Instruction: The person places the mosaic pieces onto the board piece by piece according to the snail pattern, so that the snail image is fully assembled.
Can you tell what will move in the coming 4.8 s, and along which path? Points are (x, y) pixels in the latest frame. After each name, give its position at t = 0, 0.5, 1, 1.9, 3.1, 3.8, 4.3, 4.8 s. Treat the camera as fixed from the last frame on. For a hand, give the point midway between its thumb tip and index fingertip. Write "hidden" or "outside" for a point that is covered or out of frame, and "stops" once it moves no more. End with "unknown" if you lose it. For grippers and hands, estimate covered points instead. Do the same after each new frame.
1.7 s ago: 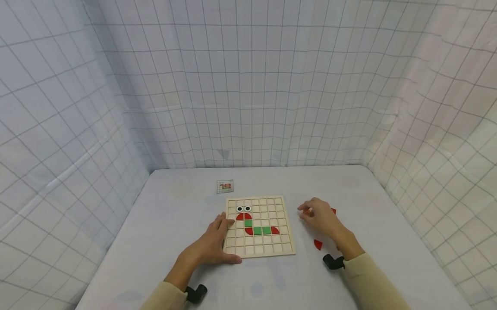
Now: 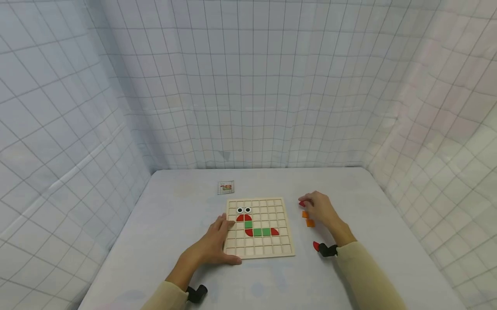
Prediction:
red quarter-circle mosaic piece: (302, 203) (292, 205) (279, 209) (257, 215) stops
right hand: (295, 202) (282, 203) (271, 207) (248, 212) (248, 215) (263, 209) (296, 210) (319, 214)

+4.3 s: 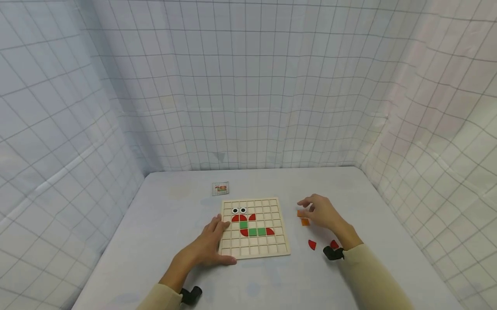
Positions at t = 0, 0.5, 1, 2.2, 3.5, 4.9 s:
red quarter-circle mosaic piece: (326, 211) (326, 210) (325, 211) (288, 212) (252, 225) (253, 223)
right hand: (291, 209) (314, 213) (316, 214) (280, 215) (244, 226) (268, 214)

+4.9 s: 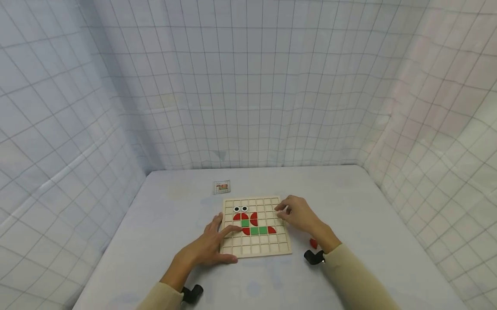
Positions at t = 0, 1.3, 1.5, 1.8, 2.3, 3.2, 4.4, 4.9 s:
orange square mosaic piece: hidden (301, 212) (301, 212) (301, 212) (300, 211) (277, 210) (261, 215) (262, 215)
right hand: (269, 213) (293, 213) (293, 214) (292, 214) (291, 212) (268, 211) (254, 217) (254, 216)

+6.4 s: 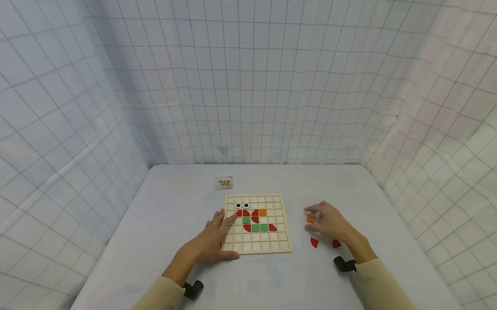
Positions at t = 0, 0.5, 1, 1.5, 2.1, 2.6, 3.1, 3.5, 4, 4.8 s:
orange square mosaic piece: (311, 219) (310, 218) (310, 220) (309, 220) (298, 220) (280, 220) (267, 222) (266, 222) (263, 221) (262, 220)
right hand: (297, 220) (302, 221) (303, 221) (301, 221) (290, 220) (272, 220) (260, 222) (259, 222) stops

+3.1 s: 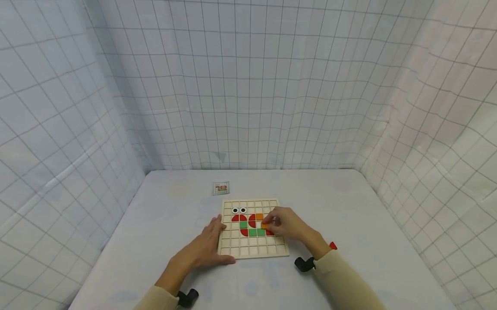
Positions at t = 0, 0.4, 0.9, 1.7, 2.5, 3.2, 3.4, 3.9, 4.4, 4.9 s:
right hand: (258, 226) (256, 226) (253, 225) (254, 225) (275, 229) (295, 241) stops

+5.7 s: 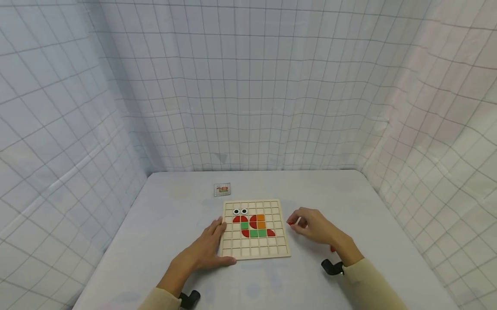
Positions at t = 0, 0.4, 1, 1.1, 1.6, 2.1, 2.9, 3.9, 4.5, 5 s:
red quarter-circle mosaic piece: (291, 222) (280, 216) (271, 214) (270, 215) stops
red quarter-circle mosaic piece: (332, 249) (332, 249) (332, 249) (332, 249) (332, 249) (332, 249) (332, 249) (325, 242) (317, 234) (307, 230)
right hand: (282, 226) (271, 216) (261, 213) (261, 213) (261, 216) (262, 218) (302, 230) (314, 244) (308, 237) (296, 231)

